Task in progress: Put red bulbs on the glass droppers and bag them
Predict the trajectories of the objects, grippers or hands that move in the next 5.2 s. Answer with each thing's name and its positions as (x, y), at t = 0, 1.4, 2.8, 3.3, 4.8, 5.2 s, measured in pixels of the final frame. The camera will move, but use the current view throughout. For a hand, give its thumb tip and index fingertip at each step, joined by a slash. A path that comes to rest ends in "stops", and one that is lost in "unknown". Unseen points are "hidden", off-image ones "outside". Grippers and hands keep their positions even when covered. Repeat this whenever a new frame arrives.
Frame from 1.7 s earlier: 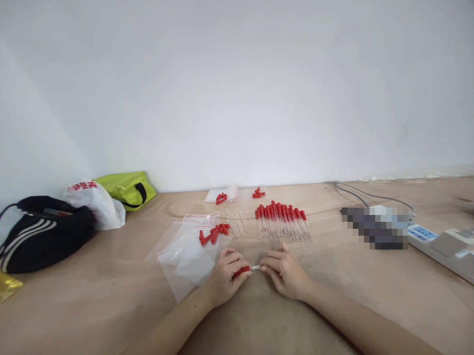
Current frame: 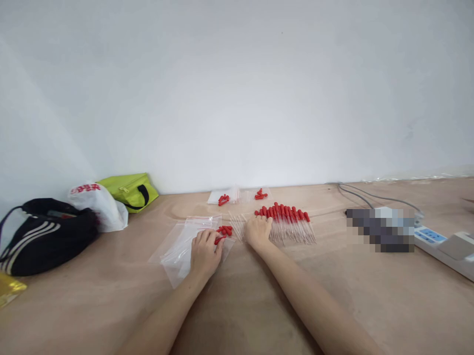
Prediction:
red rubber bulb: (218, 240) (250, 268) (249, 271) (252, 213) hidden hidden
clear glass dropper tube: hidden (264, 266) (261, 273) (257, 225) hidden hidden
red rubber bulb: (205, 238) (205, 238) (205, 238) hidden (249, 259) (248, 257)
clear glass dropper tube: hidden hidden hidden hidden (275, 247) (268, 255)
left hand: (222, 239)/(222, 241) (252, 269)/(257, 276) (254, 272)/(255, 276) (218, 241)/(218, 231) (248, 259)/(254, 261) (248, 260)/(252, 260)
right hand: (252, 223)/(252, 224) (277, 267)/(265, 268) (269, 280)/(269, 284) (258, 228)/(256, 224) (287, 257)/(273, 250) (283, 260)/(268, 256)

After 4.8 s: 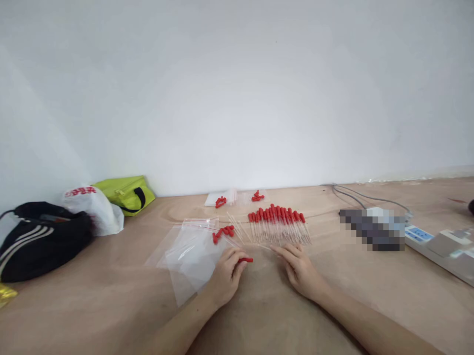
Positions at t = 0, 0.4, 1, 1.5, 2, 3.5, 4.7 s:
red rubber bulb: (246, 260) (245, 258) (250, 270) (249, 269) (244, 275) (267, 212) hidden
clear glass dropper tube: (271, 248) (264, 256) (262, 267) (261, 267) (260, 272) (269, 222) hidden
left hand: (245, 260)/(251, 262) (245, 261)/(249, 261) (251, 268)/(254, 275) (252, 268)/(253, 276) (253, 273)/(252, 279) (237, 259)/(236, 261) (230, 234)/(226, 229)
right hand: (283, 258)/(270, 251) (279, 261)/(265, 257) (271, 266)/(264, 269) (272, 265)/(266, 270) (268, 270)/(268, 279) (269, 221)/(268, 222) (276, 248)/(279, 253)

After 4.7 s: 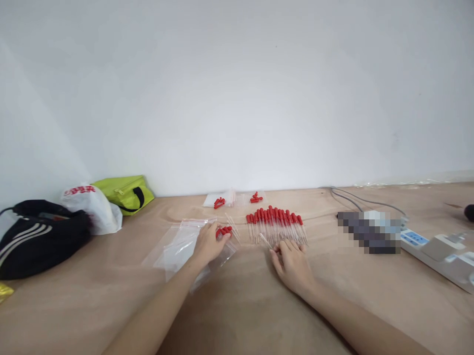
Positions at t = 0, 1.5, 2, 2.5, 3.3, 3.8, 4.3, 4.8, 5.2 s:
red rubber bulb: (219, 232) (234, 262) (239, 269) (240, 271) (240, 267) (255, 214) hidden hidden hidden
clear glass dropper tube: (267, 243) (250, 262) (252, 265) (252, 268) (249, 269) (256, 225) hidden hidden hidden
red rubber bulb: hidden (213, 239) (213, 239) (213, 239) (213, 239) (213, 239) (221, 243) (215, 241) (243, 266)
clear glass dropper tube: hidden hidden hidden hidden hidden hidden hidden (248, 246) (256, 254)
left hand: (227, 235)/(224, 230) (240, 264)/(239, 265) (246, 270)/(246, 276) (247, 272)/(244, 278) (245, 268)/(246, 268) (218, 245)/(216, 233) (224, 248)/(226, 238) (214, 243)/(220, 233) (240, 268)/(251, 259)
right hand: (273, 250)/(276, 255) (261, 263)/(252, 263) (264, 260)/(252, 263) (262, 264)/(258, 270) (254, 272)/(258, 279) (256, 224)/(257, 222) (236, 235)/(242, 238) (255, 253)/(260, 257) (265, 256)/(267, 260)

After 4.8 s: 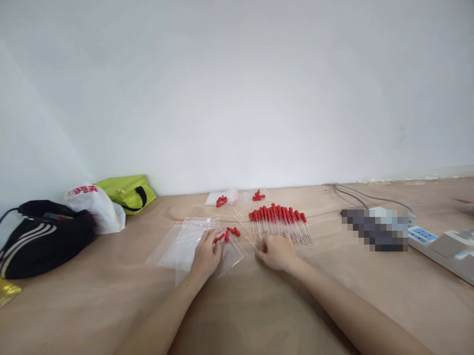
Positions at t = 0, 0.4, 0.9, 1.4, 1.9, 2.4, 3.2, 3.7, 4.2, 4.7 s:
red rubber bulb: (218, 239) (247, 264) (244, 257) (245, 258) (249, 271) (250, 273) (261, 211) hidden hidden hidden
clear glass dropper tube: (251, 244) (259, 251) (263, 255) (258, 260) (260, 267) (259, 271) (264, 222) hidden hidden hidden
red rubber bulb: (227, 236) (227, 236) (227, 236) (227, 236) (227, 236) (227, 236) (227, 236) (224, 236) (233, 241) (246, 261)
left hand: (217, 241)/(223, 231) (243, 266)/(255, 257) (245, 259)/(248, 260) (245, 260)/(250, 262) (254, 272)/(254, 278) (253, 272)/(254, 277) (231, 253)/(232, 243) (232, 254)/(232, 238) (234, 253)/(240, 245) (242, 266)/(247, 260)
right hand: (258, 251)/(263, 254) (269, 254)/(271, 258) (274, 257)/(264, 256) (269, 264)/(260, 265) (270, 264)/(263, 270) (266, 268)/(262, 277) (262, 221)/(261, 219) (248, 226)/(249, 227) (254, 230)/(254, 232) (283, 263)/(285, 260)

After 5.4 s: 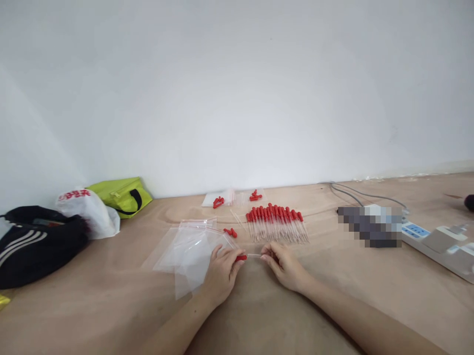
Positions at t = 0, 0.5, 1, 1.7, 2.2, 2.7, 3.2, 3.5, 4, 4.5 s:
red rubber bulb: (241, 257) (243, 262) (247, 270) (244, 266) (240, 266) (239, 263) (288, 216) hidden hidden hidden
clear glass dropper tube: (256, 255) (255, 261) (255, 267) (251, 266) (250, 265) (252, 264) (293, 227) hidden hidden hidden
left hand: (241, 260)/(246, 257) (243, 263)/(248, 264) (247, 270)/(249, 275) (244, 265)/(248, 268) (241, 264)/(244, 270) (242, 266)/(243, 263) (231, 258)/(230, 240) (231, 257)/(232, 242) (232, 259)/(234, 247) (232, 258)/(234, 247)
right hand: (264, 255)/(264, 259) (261, 262)/(262, 268) (261, 264)/(262, 269) (257, 267)/(256, 273) (258, 265)/(263, 271) (260, 264)/(260, 266) (290, 220)/(290, 221) (283, 221)/(283, 224) (243, 226)/(246, 228) (255, 238)/(258, 243)

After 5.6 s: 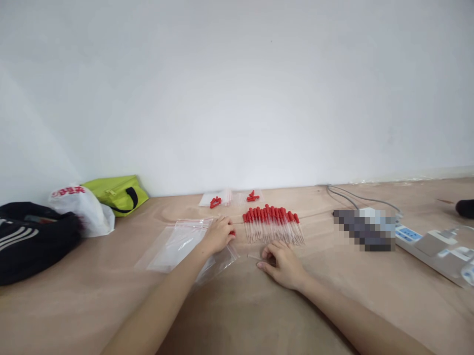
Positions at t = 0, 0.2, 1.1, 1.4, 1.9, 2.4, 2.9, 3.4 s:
red rubber bulb: (232, 233) (237, 228) (239, 261) (241, 266) (242, 272) (243, 273) (294, 216) (295, 217)
clear glass dropper tube: (256, 258) (256, 260) (254, 258) (253, 264) (252, 270) (252, 274) (300, 228) (301, 227)
left hand: (235, 236)/(236, 236) (239, 232)/(240, 233) (240, 264)/(245, 262) (243, 268)/(249, 270) (246, 273)/(247, 278) (247, 274)/(247, 281) (220, 245)/(218, 241) (223, 220)/(217, 225)
right hand: (262, 264)/(264, 261) (263, 259)/(265, 262) (261, 260)/(254, 261) (260, 263)/(251, 266) (259, 268)/(253, 272) (255, 271)/(252, 278) (292, 224)/(290, 224) (299, 223)/(298, 226)

